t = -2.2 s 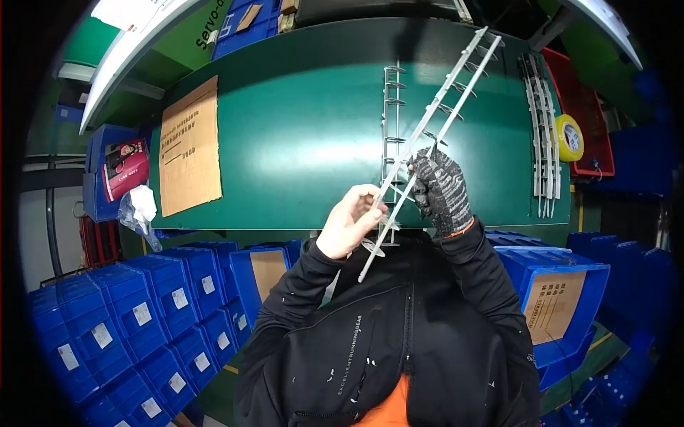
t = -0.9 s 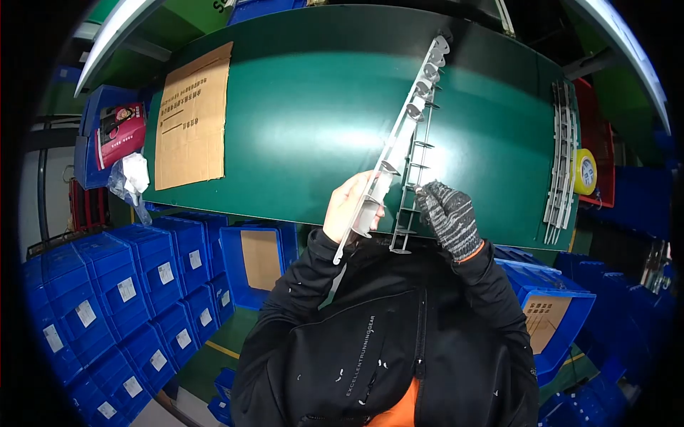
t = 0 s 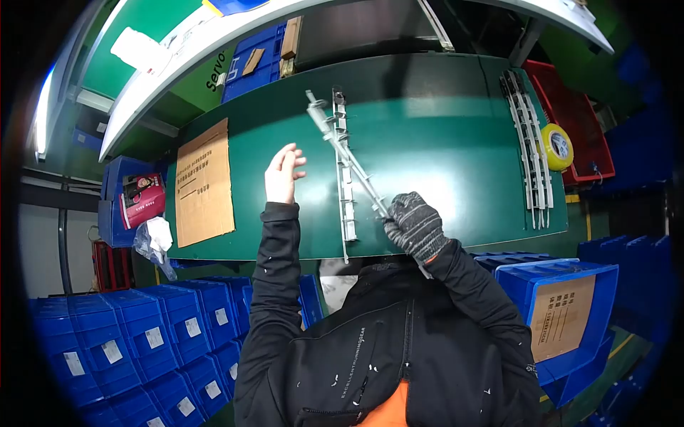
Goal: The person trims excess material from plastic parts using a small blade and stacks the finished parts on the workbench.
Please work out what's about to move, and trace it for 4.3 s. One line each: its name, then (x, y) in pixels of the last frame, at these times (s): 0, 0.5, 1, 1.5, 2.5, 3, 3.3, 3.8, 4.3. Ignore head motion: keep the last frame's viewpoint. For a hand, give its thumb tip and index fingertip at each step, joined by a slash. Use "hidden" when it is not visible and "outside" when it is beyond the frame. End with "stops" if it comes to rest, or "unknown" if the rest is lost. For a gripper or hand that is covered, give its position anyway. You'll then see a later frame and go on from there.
gray plastic finned strip: (361, 176) (244, 222) (334, 260) (334, 269) (294, 236) (375, 226) (357, 224) (351, 224) (351, 224)
small trimming blade: (385, 198) (396, 193) (362, 221) (417, 191) hidden hidden hidden (368, 219) (386, 201)
left hand: (290, 152)/(295, 147) (195, 156)/(208, 152) (352, 204)/(359, 211) (359, 208)/(367, 219) (171, 265)/(185, 277) (318, 217)/(343, 218) (351, 192)/(375, 219) (347, 196)/(366, 207) (348, 195)/(354, 205)
right hand: (391, 225)/(393, 214) (396, 202)/(389, 211) (369, 232)/(371, 227) (414, 200)/(415, 201) (389, 202)/(381, 205) (401, 174)/(399, 172) (391, 192)/(393, 186) (379, 224)/(385, 221) (400, 206)/(394, 216)

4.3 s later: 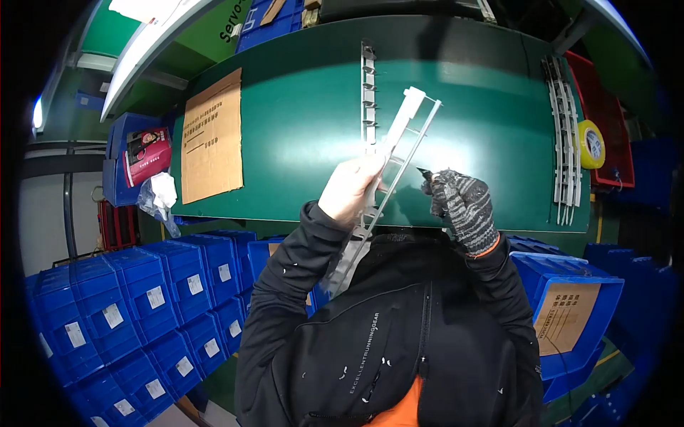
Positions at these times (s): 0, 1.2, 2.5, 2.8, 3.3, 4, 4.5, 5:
gray plastic finned strip: (369, 121) (369, 121) (369, 121) (369, 121) (368, 119) (210, 164) (220, 136) (378, 139)
gray plastic finned strip: (376, 192) (441, 166) (436, 130) (415, 140) (425, 139) (387, 114) (330, 140) (448, 135)
small trimming blade: (423, 173) hidden (416, 179) (437, 170) (439, 169) hidden hidden hidden
left hand: (379, 160)/(384, 172) (375, 195)/(385, 191) (397, 180)/(402, 191) (398, 190)/(393, 196) (377, 170)/(361, 149) (248, 203)/(242, 196) (263, 189)/(251, 180) (380, 160)/(381, 147)
right hand: (439, 182)/(430, 191) (514, 137)/(506, 134) (426, 193)/(428, 187) (447, 179)/(434, 197) (433, 180)/(451, 165) (400, 128)/(398, 112) (405, 176)/(396, 160) (453, 167)/(456, 168)

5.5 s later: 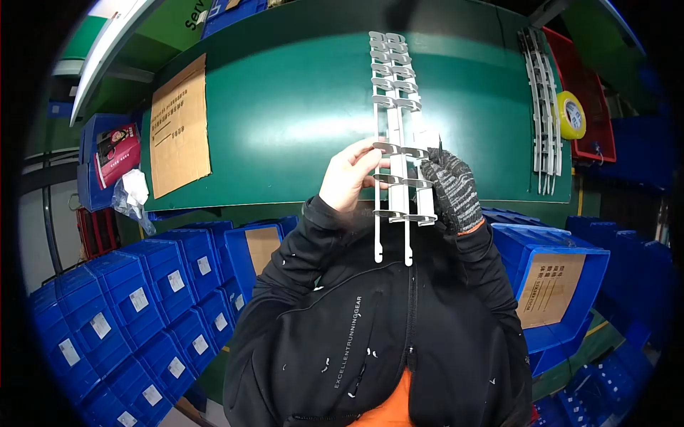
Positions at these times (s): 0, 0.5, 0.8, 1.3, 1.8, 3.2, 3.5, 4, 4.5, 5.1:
gray plastic finned strip: (387, 133) (389, 129) (385, 107) (382, 94) (383, 92) (382, 93) (383, 93) (397, 90) (516, 110) (530, 109)
gray plastic finned strip: (414, 133) (416, 130) (405, 102) (389, 95) (390, 93) (387, 92) (388, 92) (402, 89) (520, 111) (534, 110)
left hand: (376, 150)/(383, 140) (377, 150)/(384, 139) (389, 144)/(388, 132) (372, 96)/(371, 95) (372, 90)/(374, 93) (371, 88)/(372, 91) (372, 89)/(373, 92) (403, 95)/(389, 91) (527, 103)/(510, 93) (502, 75)/(490, 62)
right hand: (423, 165)/(419, 162) (428, 159)/(421, 149) (411, 148)/(423, 129) (394, 156)/(410, 134) (392, 155)/(407, 132) (391, 154)/(405, 133) (391, 154)/(405, 134) (402, 149)/(416, 126) (458, 190)/(462, 181) (464, 183)/(461, 181)

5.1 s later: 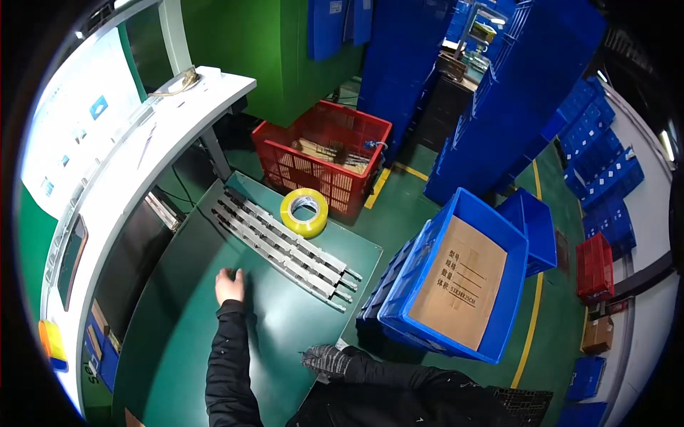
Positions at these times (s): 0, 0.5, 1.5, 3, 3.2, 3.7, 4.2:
left hand: (239, 271)/(227, 270) (218, 377)/(180, 355) (221, 381)/(182, 359) (219, 377)/(179, 356) (183, 344)/(165, 344) (123, 323)/(115, 324) (114, 295)/(107, 292)
right hand: (307, 363)/(305, 362) (302, 357)/(303, 360) (307, 357)/(304, 356) (305, 355)/(305, 357) (303, 356)/(305, 358) (305, 354)/(305, 356) (325, 360)/(322, 365)

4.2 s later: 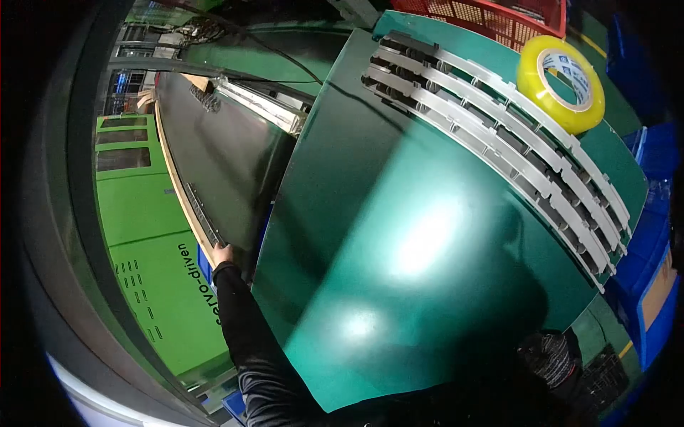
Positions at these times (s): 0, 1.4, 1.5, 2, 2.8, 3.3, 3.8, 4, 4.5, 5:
small trimming blade: hidden hidden hidden hidden (527, 342) (507, 382) (482, 397) (479, 398) (441, 422) outside
gray plastic finned strip: (203, 216) (213, 175) (200, 199) (214, 161) outside (358, 407) (388, 398) (385, 374) outside outside
left hand: (229, 242)/(221, 239) (234, 211)/(243, 214) (218, 222)/(227, 225) (219, 170)/(227, 174) outside (417, 411)/(410, 413) (410, 389)/(384, 387) (390, 365)/(384, 365) outside outside
right hand: (535, 344)/(528, 348) (519, 348)/(524, 347) (517, 350)/(526, 349) (523, 341)/(520, 346) (520, 355)/(519, 358) (504, 391)/(504, 390) (483, 405)/(483, 406) (481, 409)/(480, 409) outside outside

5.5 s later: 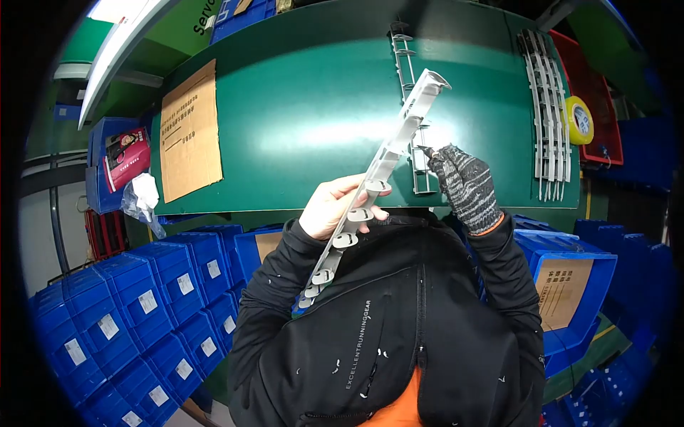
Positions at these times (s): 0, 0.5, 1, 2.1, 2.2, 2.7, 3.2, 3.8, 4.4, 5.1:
small trimming blade: (423, 149) (421, 157) (417, 174) (416, 168) (424, 160) (422, 169) hidden hidden (438, 164) (410, 168)
gray plastic finned strip: (374, 181) (382, 186) (383, 181) (388, 183) (388, 183) (388, 184) (428, 179) (439, 180) (439, 177) (407, 147)
left hand: (365, 191)/(379, 178) (372, 197)/(386, 182) (375, 189)/(388, 174) (382, 187)/(395, 170) (380, 187)/(394, 171) (379, 187)/(393, 170) (377, 193)/(401, 186) (386, 210)/(407, 193) (388, 205)/(409, 193) (397, 197)/(391, 189)
right hand: (440, 164)/(433, 155) (435, 167)/(429, 167) (423, 184)/(429, 179) (425, 182)/(431, 177) (430, 179)/(437, 174) (428, 180)/(433, 174) (511, 135)/(476, 130) (468, 160)/(460, 153) (446, 176)/(440, 175) (422, 175)/(424, 174)

